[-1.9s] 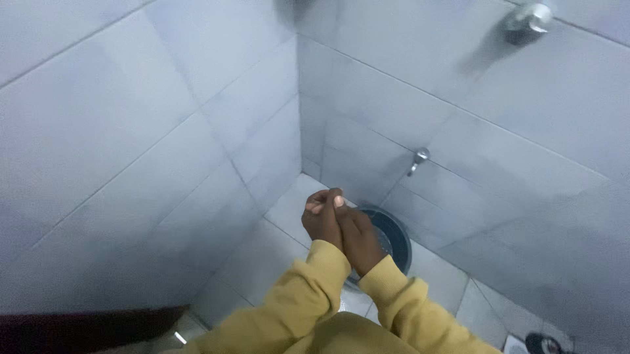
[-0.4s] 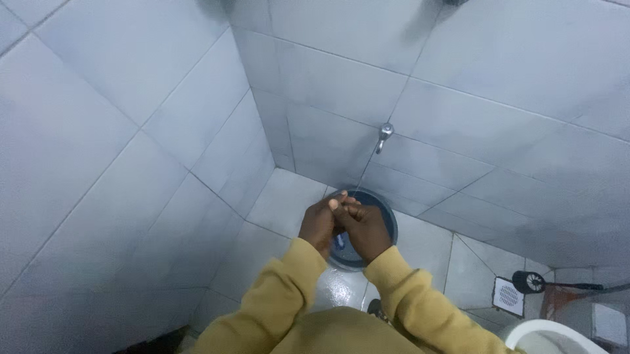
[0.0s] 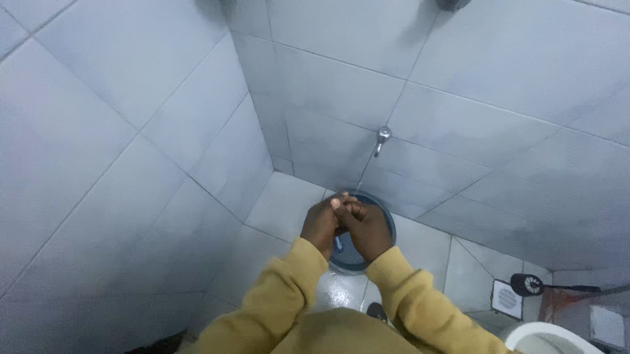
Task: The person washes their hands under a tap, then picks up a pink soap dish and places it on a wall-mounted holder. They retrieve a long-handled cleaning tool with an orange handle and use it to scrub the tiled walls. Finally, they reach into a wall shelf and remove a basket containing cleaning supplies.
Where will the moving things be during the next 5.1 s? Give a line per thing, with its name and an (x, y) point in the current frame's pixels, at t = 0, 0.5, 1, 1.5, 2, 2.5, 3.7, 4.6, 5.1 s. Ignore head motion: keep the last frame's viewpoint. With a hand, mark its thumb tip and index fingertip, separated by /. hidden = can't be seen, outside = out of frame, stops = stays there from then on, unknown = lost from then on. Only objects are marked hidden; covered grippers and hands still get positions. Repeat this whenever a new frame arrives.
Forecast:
left hand: (341, 193)/(354, 201) (334, 192)/(347, 199) (337, 189)/(348, 201) (340, 189)/(351, 198) (339, 192)/(352, 197) (339, 195)/(350, 198) (345, 200)/(343, 201) (332, 188)/(336, 180) (360, 202)/(369, 193)
right hand: (335, 202)/(329, 218) (337, 196)/(325, 216) (345, 195)/(331, 216) (348, 191)/(333, 215) (347, 192)/(332, 203) (352, 189)/(338, 201) (354, 183)/(346, 209) (353, 191)/(337, 186) (376, 180)/(357, 174)

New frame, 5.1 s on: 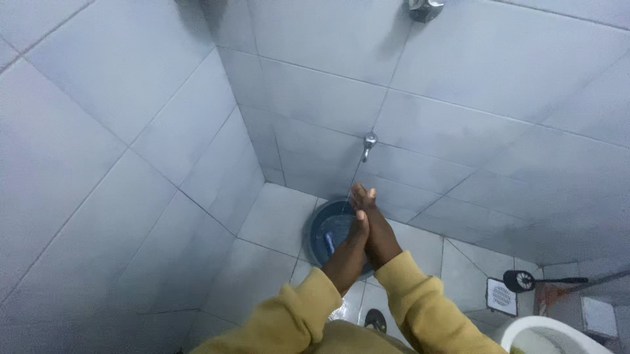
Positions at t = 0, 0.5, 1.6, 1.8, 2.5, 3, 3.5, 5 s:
left hand: (358, 212)/(366, 203) (338, 198)/(349, 190) (346, 240)/(356, 243) (358, 249)/(363, 214) (340, 230)/(347, 235) (306, 232)/(314, 233) (315, 217)/(318, 214) (341, 242)/(323, 224)
right hand: (373, 190)/(353, 185) (364, 201)/(343, 193) (346, 242)/(304, 229) (330, 256)/(306, 230) (321, 218)/(300, 222) (285, 220)/(268, 232) (296, 212)/(273, 225) (322, 239)/(298, 253)

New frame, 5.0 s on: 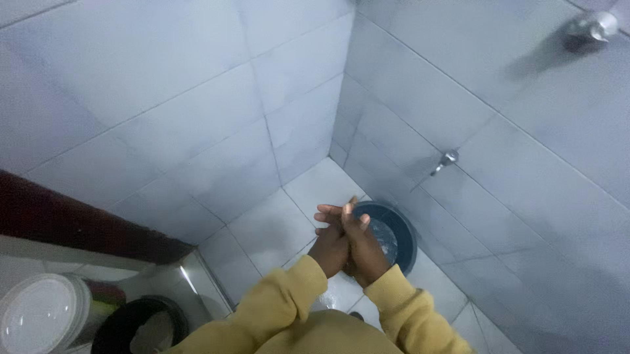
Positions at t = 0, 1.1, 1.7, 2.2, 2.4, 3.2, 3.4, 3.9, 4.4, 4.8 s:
left hand: (363, 221)/(355, 200) (344, 205)/(338, 201) (349, 204)/(348, 199) (346, 209)/(351, 212) (334, 207)/(340, 207) (356, 75)/(359, 83) (353, 60)/(353, 71) (367, 25)/(366, 38) outside outside
right hand: (349, 207)/(321, 210) (331, 200)/(317, 196) (341, 197)/(330, 194) (337, 200)/(336, 191) (354, 210)/(344, 209) (367, 212)/(361, 217) (375, 187)/(367, 193) (398, 82)/(388, 90) (412, 16)/(420, 20) (410, 23)/(416, 28)

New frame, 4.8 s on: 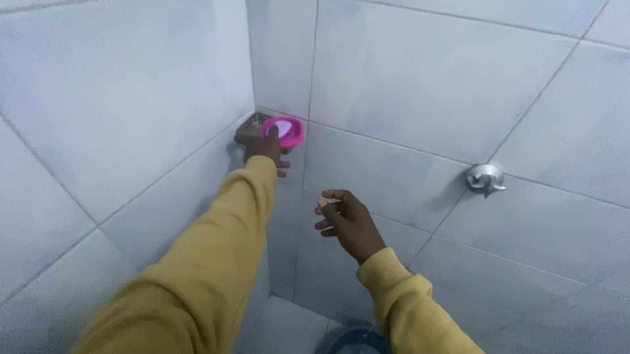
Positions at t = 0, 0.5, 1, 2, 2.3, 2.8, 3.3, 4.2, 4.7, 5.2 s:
pink soap dish: (283, 132) (280, 144) (283, 210) (307, 328) (298, 320) (302, 312) (339, 275) (355, 291) (335, 312) (314, 328)
lavender soap bar: (282, 128) (277, 140) (280, 202) (309, 316) (298, 309) (301, 301) (335, 264) (346, 280) (326, 302) (304, 319)
left hand: (275, 124)/(268, 139) (267, 144)/(251, 140) (250, 181)/(237, 176) (247, 263)/(243, 249) (249, 264)/(245, 248) (269, 276)/(255, 257) (283, 280)/(270, 269) (285, 287)/(285, 285) (275, 281)/(276, 277) (276, 279)/(278, 273)
right hand: (321, 201)/(322, 196) (314, 205)/(314, 201) (328, 213)/(319, 209) (317, 254)/(311, 239) (317, 249)/(313, 242) (318, 254)/(316, 247) (364, 233)/(351, 229) (371, 249)/(361, 245) (344, 257)/(334, 254) (323, 267)/(312, 265)

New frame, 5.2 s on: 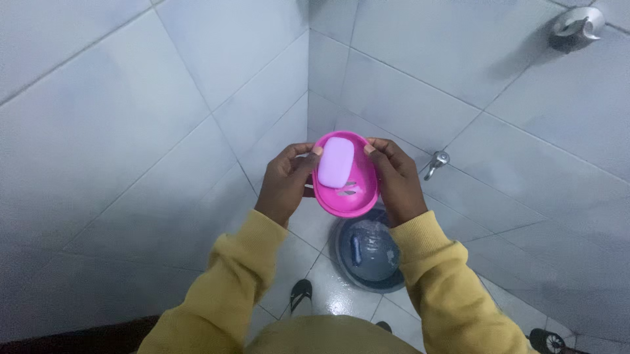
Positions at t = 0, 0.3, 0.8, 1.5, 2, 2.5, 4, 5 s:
pink soap dish: (345, 174) (343, 171) (325, 156) (328, 170) (328, 173) (333, 172) (338, 168) (335, 167)
lavender soap bar: (336, 162) (333, 159) (316, 148) (323, 161) (323, 164) (338, 154) (375, 138) (364, 121)
left hand: (319, 150)/(322, 148) (318, 148)/(320, 147) (303, 144)/(296, 141) (319, 167)/(304, 156) (318, 170)/(304, 162) (308, 165)/(302, 162) (314, 155)/(307, 153) (311, 158)/(306, 157)
right hand: (370, 149)/(359, 146) (369, 146)/(359, 143) (351, 154)/(361, 147) (322, 183)/(344, 168) (322, 180)/(340, 174) (346, 165)/(354, 155) (386, 138)/(402, 146) (371, 139)/(367, 135)

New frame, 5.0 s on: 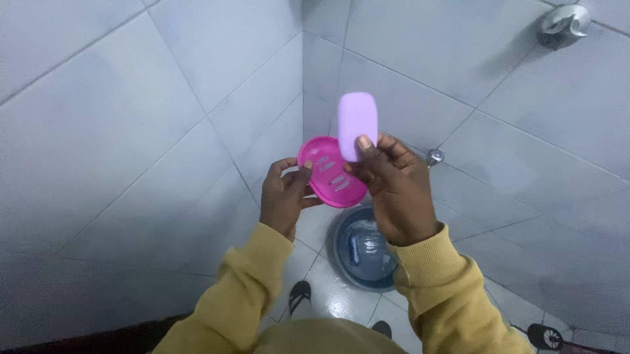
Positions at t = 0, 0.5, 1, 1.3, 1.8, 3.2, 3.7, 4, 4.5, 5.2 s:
pink soap dish: (332, 172) (320, 174) (325, 174) (322, 176) (321, 174) (305, 144) (294, 131) (315, 67) outside outside
lavender soap bar: (357, 126) (339, 135) (345, 138) (339, 147) (331, 165) (308, 153) (299, 139) (319, 75) outside outside
left hand: (307, 164)/(302, 163) (296, 168)/(292, 162) (303, 166)/(297, 163) (298, 168)/(294, 166) (301, 169)/(294, 166) (285, 144)/(272, 141) (277, 133)/(265, 132) (279, 132)/(272, 132) (281, 137)/(281, 134) (278, 131)/(282, 137)
right hand: (365, 144)/(361, 139) (348, 147)/(340, 151) (353, 150)/(347, 150) (345, 159)/(347, 154) (335, 174)/(344, 169) (340, 148)/(337, 150) (327, 135)/(325, 130) (360, 65)/(348, 82) outside outside

